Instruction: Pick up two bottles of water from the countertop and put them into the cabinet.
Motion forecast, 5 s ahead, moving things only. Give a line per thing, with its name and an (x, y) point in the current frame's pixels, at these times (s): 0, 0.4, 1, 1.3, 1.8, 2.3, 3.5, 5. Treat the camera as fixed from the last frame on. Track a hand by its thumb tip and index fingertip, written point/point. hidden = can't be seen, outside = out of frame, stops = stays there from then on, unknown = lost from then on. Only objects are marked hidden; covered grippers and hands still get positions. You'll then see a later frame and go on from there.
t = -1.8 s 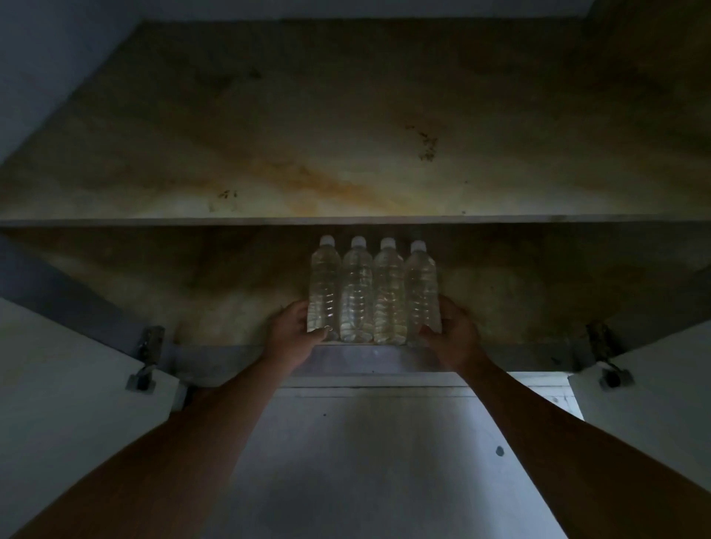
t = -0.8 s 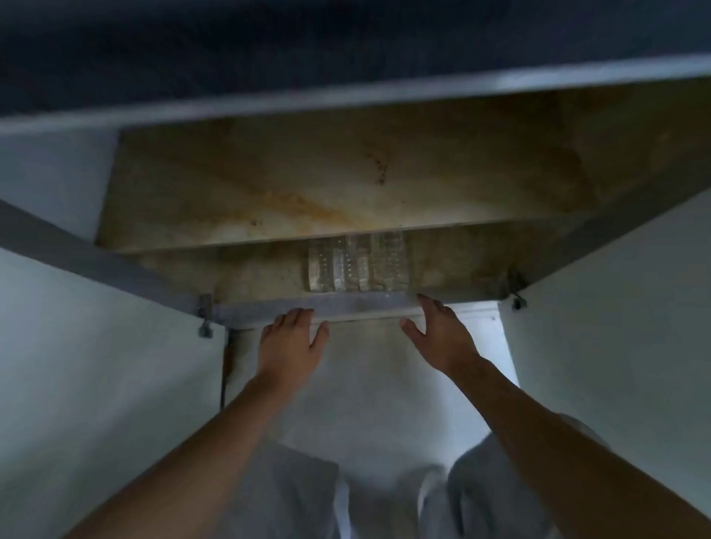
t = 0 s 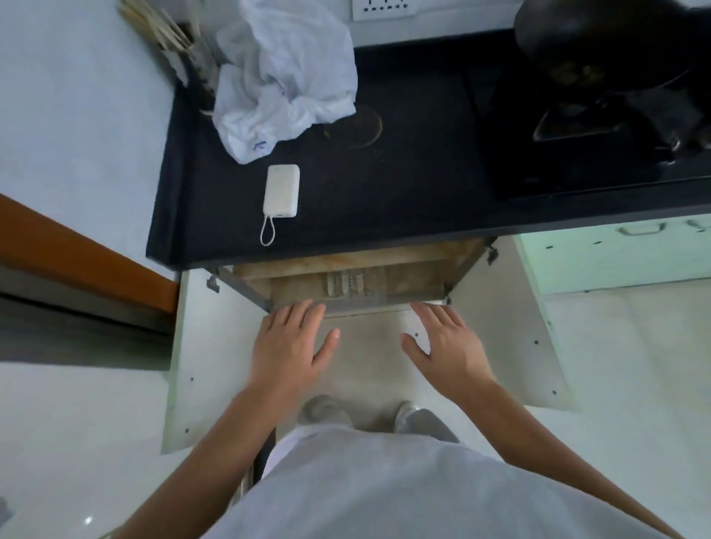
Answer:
left hand: (332, 330)/(317, 311) (418, 298)/(413, 274) outside/(639, 519) outside outside outside outside outside
right hand: (405, 333)/(414, 303) (479, 338)/(508, 317) outside outside outside outside outside outside

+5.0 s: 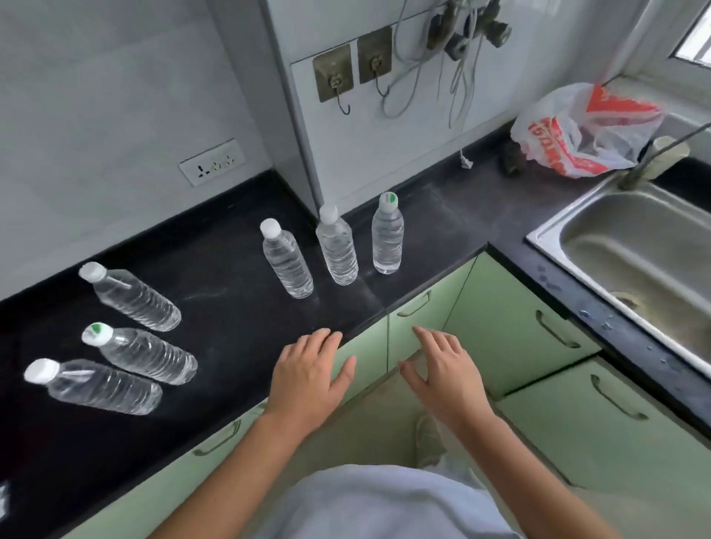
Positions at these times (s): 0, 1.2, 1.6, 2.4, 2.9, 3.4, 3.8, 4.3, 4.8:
clear water bottle with white cap: (337, 247) (341, 253) (346, 272) (268, 339) (224, 445) outside outside outside hidden
clear water bottle with green-marked cap: (387, 236) (389, 234) (407, 252) (378, 299) (318, 345) outside outside outside hidden
left hand: (348, 356)/(333, 338) (360, 260)/(335, 253) (366, 281)/(341, 264) (300, 353)/(265, 326) (260, 444)/(222, 449) outside outside outside unknown
right hand: (402, 358)/(417, 328) (387, 251)/(393, 232) (407, 270)/(413, 251) (369, 333)/(379, 298) (327, 376)/(316, 340) outside outside outside unknown

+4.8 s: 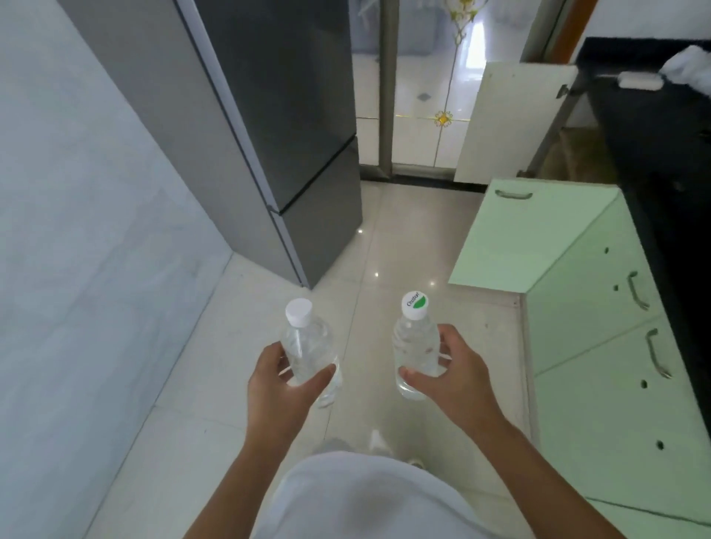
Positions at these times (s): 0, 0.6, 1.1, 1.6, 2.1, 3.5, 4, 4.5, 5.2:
clear water bottle with white cap: (310, 351) (334, 179) (386, 98) (406, 54) (487, 43) (544, 58) (533, 102) (532, 171) (546, 195)
clear water bottle with green-marked cap: (416, 346) (410, 189) (443, 109) (449, 56) (514, 52) (545, 60) (541, 117) (538, 184) (552, 205)
left hand: (331, 371)/(305, 353) (346, 197)/(330, 186) (396, 111)/(380, 105) (414, 63)/(403, 56) (483, 53)/(489, 35) (533, 65)/(542, 61) (526, 108)/(528, 106) (525, 177)/(532, 172) (541, 198)/(548, 191)
right hand: (401, 374)/(421, 342) (393, 208)/(413, 191) (428, 126)/(445, 113) (436, 68)/(451, 57) (497, 63)/(514, 60) (525, 78)/(539, 82) (528, 123)/(537, 135) (528, 187)/(538, 193) (542, 204)/(554, 210)

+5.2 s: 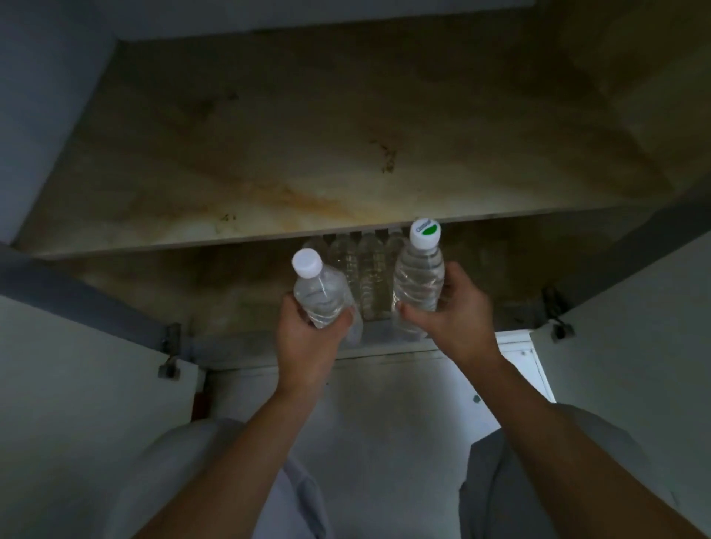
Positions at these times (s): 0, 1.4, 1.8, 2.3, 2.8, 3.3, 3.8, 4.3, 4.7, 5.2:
clear water bottle with white cap: (327, 297) (285, 296) (278, 294) (280, 300) (283, 284) (285, 280) (198, 175) (198, 175) hidden hidden
clear water bottle with green-marked cap: (418, 280) (400, 287) (388, 284) (381, 278) (386, 272) (391, 271) (414, 271) (414, 271) hidden hidden
left hand: (353, 312)/(317, 289) (303, 277)/(285, 277) (299, 272)/(291, 286) (292, 309)/(288, 301) (284, 311)/(278, 301) (297, 305)/(288, 296) (319, 377)/(305, 351) unknown
right hand: (398, 308)/(421, 275) (386, 285)/(398, 279) (375, 278)/(381, 273) (380, 286)/(388, 277) (388, 284)/(391, 268) (386, 286)/(395, 260) (468, 376)/(483, 330) unknown

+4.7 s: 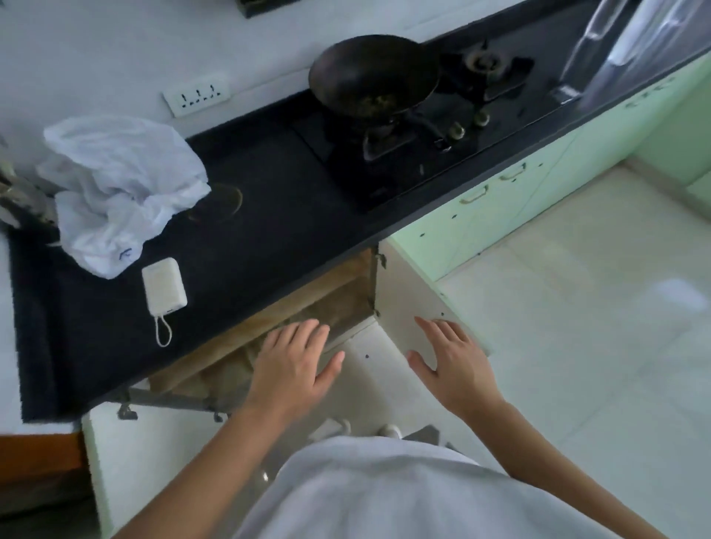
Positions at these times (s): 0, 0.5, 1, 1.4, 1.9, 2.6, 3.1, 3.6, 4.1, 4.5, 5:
left hand: (338, 352)/(322, 334) (470, 370)/(463, 347) (635, 433)/(627, 404) (643, 346)/(621, 326) outside outside outside outside outside outside outside/(696, 8)
right hand: (410, 347)/(419, 315) (521, 450)/(555, 441) outside outside outside outside outside outside outside outside outside

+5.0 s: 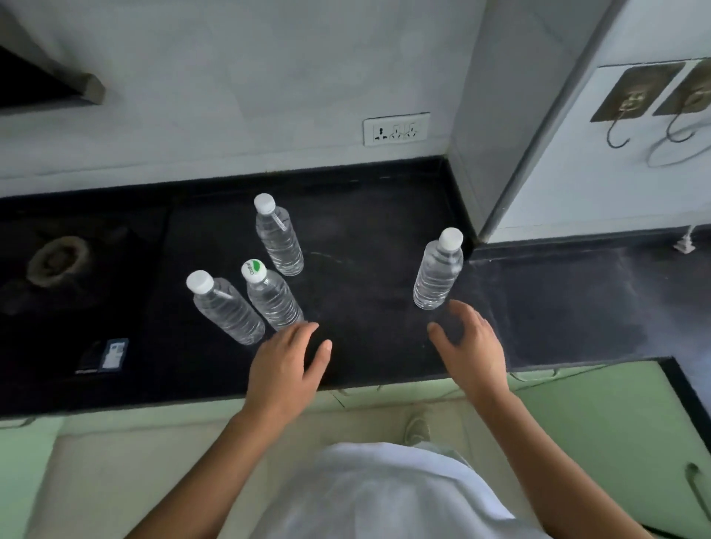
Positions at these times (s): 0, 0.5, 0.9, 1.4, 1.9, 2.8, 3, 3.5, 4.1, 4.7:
clear water bottle with green-marked cap: (273, 297) (273, 297) (273, 297) (285, 289) (309, 318) outside outside outside hidden hidden
clear water bottle with white cap: (438, 270) (433, 268) (393, 276) (386, 279) (386, 293) outside outside outside outside outside
left hand: (324, 342)/(314, 330) (302, 326)/(293, 316) (293, 311)/(260, 305) (303, 297)/(274, 292) (335, 324)/(302, 313) outside outside outside unknown
right hand: (432, 325)/(449, 304) (424, 286)/(437, 262) (384, 294)/(397, 270) (371, 303)/(387, 270) (378, 318)/(385, 283) outside outside outside outside outside

